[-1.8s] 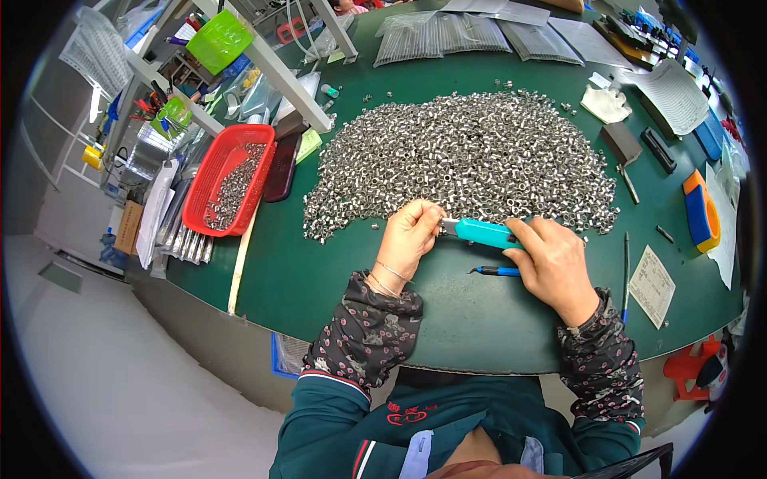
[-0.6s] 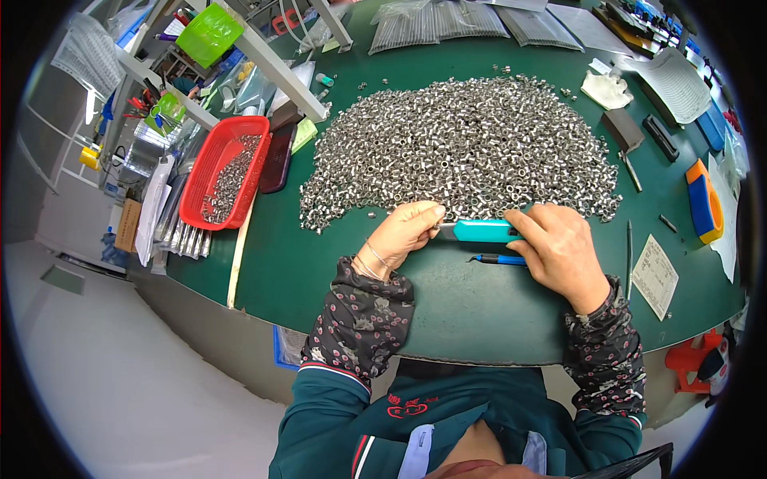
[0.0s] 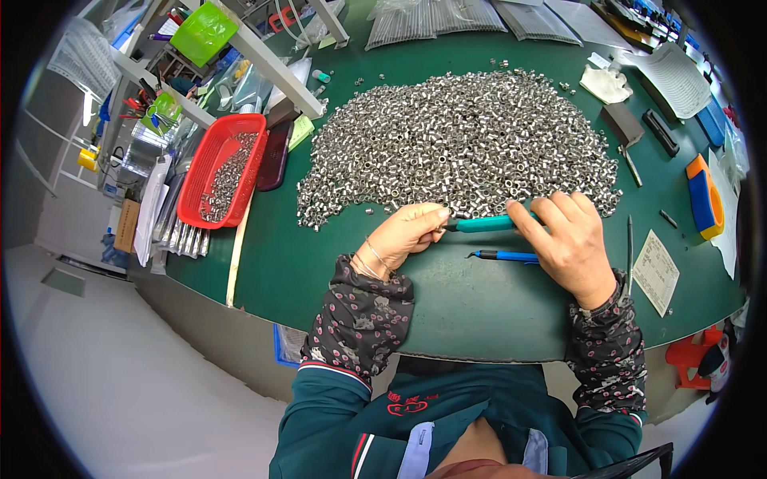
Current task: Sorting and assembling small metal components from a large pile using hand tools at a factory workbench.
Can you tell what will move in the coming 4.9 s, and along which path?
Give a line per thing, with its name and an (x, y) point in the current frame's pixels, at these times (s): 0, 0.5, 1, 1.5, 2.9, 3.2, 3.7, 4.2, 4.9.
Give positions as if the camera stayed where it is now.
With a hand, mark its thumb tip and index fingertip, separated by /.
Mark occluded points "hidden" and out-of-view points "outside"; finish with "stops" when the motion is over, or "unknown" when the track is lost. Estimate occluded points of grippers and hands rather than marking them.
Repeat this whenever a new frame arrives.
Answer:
teal utility knife: (491, 224) (492, 217) (489, 223) (490, 218) (498, 306) (505, 307) stops
blue deburring tool: (508, 256) (508, 256) (508, 256) (508, 256) (508, 256) (507, 257) (506, 258) (516, 229) (510, 226)
small handful of metal rings: (443, 224) (437, 202) (439, 206) (437, 209) (431, 191) (468, 219) (455, 207) (451, 203) (457, 210)
left hand: (444, 211)/(441, 229) (430, 194)/(435, 190) (435, 199)/(439, 193) (434, 198)/(438, 196) (421, 185)/(427, 190) (458, 210)/(459, 219) (446, 201)/(454, 207) (442, 201)/(454, 197) (446, 206)/(453, 206)
right hand: (531, 230)/(522, 207) (519, 236)/(520, 211) (510, 240)/(507, 222) (512, 236)/(513, 215) (516, 303)/(518, 278) (459, 238)/(479, 216) (517, 257)/(521, 240) (527, 240)/(535, 231) (520, 235)/(526, 225)

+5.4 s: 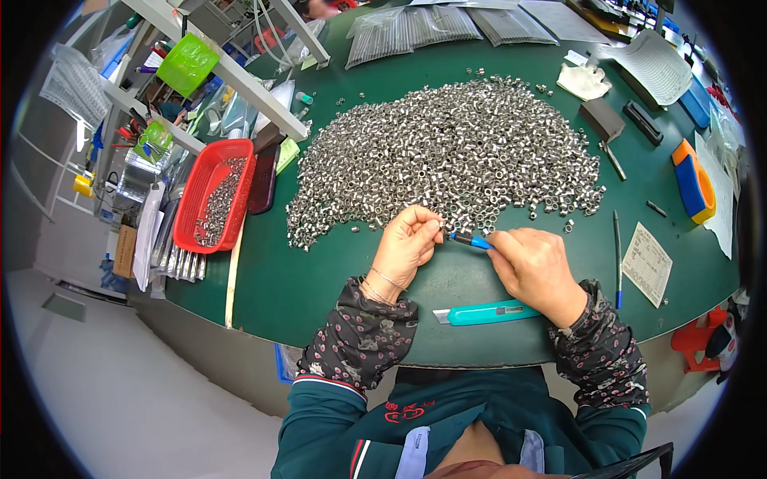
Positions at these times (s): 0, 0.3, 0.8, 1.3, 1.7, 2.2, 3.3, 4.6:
blue deburring tool: (482, 243) (487, 236) (486, 247) (497, 233) (492, 237) hidden hidden (486, 241)
right hand: (497, 249)/(502, 247) (502, 243)/(509, 242) (498, 255)/(506, 251) (505, 239)/(507, 232) (501, 244)/(503, 235) unknown

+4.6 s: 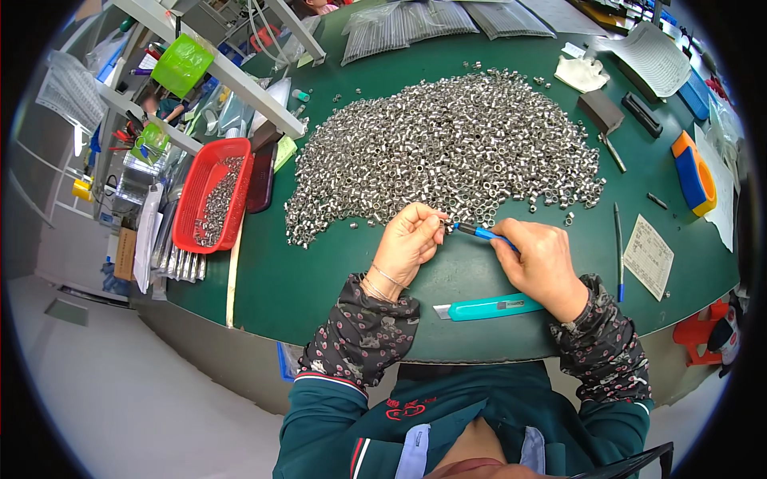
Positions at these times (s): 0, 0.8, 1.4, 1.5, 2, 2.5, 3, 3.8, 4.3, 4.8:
blue deburring tool: (487, 235) (490, 234) (499, 222) (499, 222) (498, 224) (490, 231) (490, 233) (482, 238) (493, 229) (490, 266)
small handful of metal rings: (443, 222) (437, 216) (437, 220) (443, 227) (438, 217) (436, 214) (441, 217) (442, 222) (430, 212) (424, 208)
left hand: (434, 216)/(443, 217) (425, 210)/(436, 214) (433, 217)/(433, 216) (447, 230)/(441, 222) (438, 221)/(436, 219) (428, 213)/(435, 207) (430, 214)/(439, 213) (430, 218)/(439, 218) (419, 208)/(428, 208) (412, 205)/(422, 205)
right hand: (500, 243)/(505, 240) (502, 239)/(504, 231) (511, 230)/(513, 222) unknown

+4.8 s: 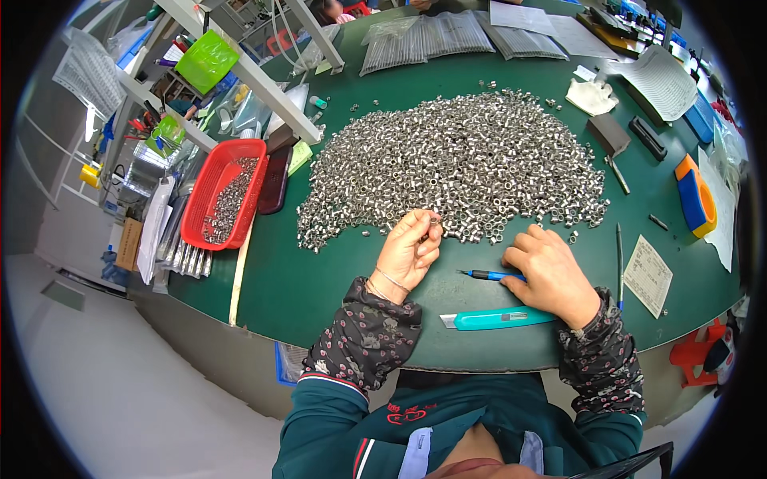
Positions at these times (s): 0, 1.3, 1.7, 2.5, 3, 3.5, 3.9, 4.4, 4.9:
teal utility knife: (499, 319) (497, 254) (496, 257) (497, 251) (497, 247) (498, 247) (498, 250) (498, 253) (506, 234)
small handful of metal rings: (435, 220) (447, 227) (452, 232) (446, 227) (444, 226) (448, 227) (451, 228) (456, 233) (448, 227)
left hand: (423, 217)/(433, 217) (437, 222)/(447, 222) (444, 229)/(452, 227) (435, 223)/(449, 223) (434, 222)/(449, 217) (438, 225)/(447, 218) (443, 230)/(451, 223) (450, 236)/(455, 229) (438, 225)/(449, 224)
right hand: (510, 284)/(514, 268) (498, 267)/(503, 250) (496, 270)/(500, 251) unknown

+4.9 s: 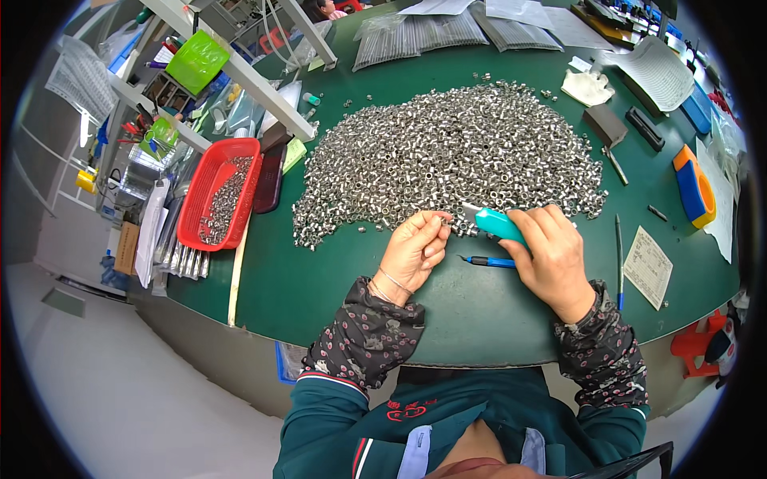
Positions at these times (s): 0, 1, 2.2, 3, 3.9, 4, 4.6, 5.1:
right hand: (510, 245)/(515, 219) (504, 253)/(507, 229) (515, 235)/(523, 211) (516, 234)/(523, 210) (512, 240)/(518, 217) (512, 241)/(517, 217) (507, 248)/(511, 223) (504, 254)/(506, 231)

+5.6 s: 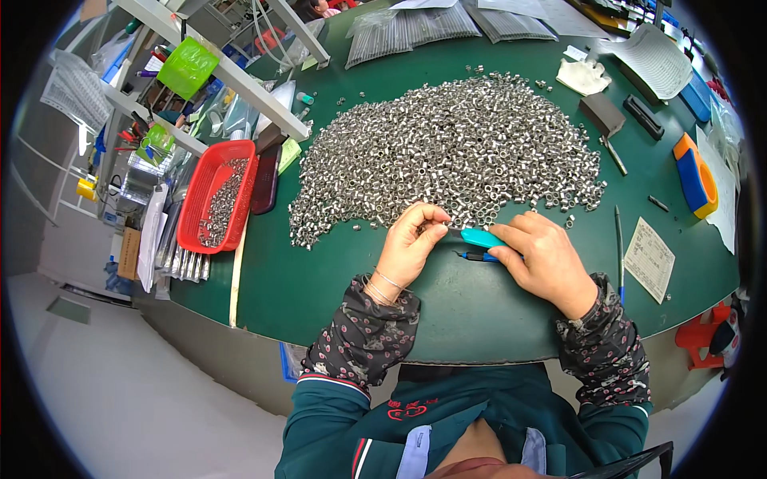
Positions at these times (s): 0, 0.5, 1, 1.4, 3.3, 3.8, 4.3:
teal utility knife: (493, 241) (493, 238) (500, 224) (495, 229) (495, 229) (500, 225) (549, 190)
small handful of metal rings: (448, 225) (447, 226) (437, 214) (440, 216) (443, 220) (454, 244) (449, 227)
left hand: (443, 229)/(444, 222) (442, 228)/(445, 222) (430, 212)/(436, 208) (434, 216)/(439, 205) (440, 227)/(436, 212) (481, 252)/(470, 223) (451, 217)/(456, 212)
right hand: (498, 255)/(499, 237) (501, 254)/(505, 235) (508, 239)/(510, 214) (504, 243)/(506, 218) (503, 244)/(504, 220) (479, 253)/(499, 230) (529, 203)/(533, 196)

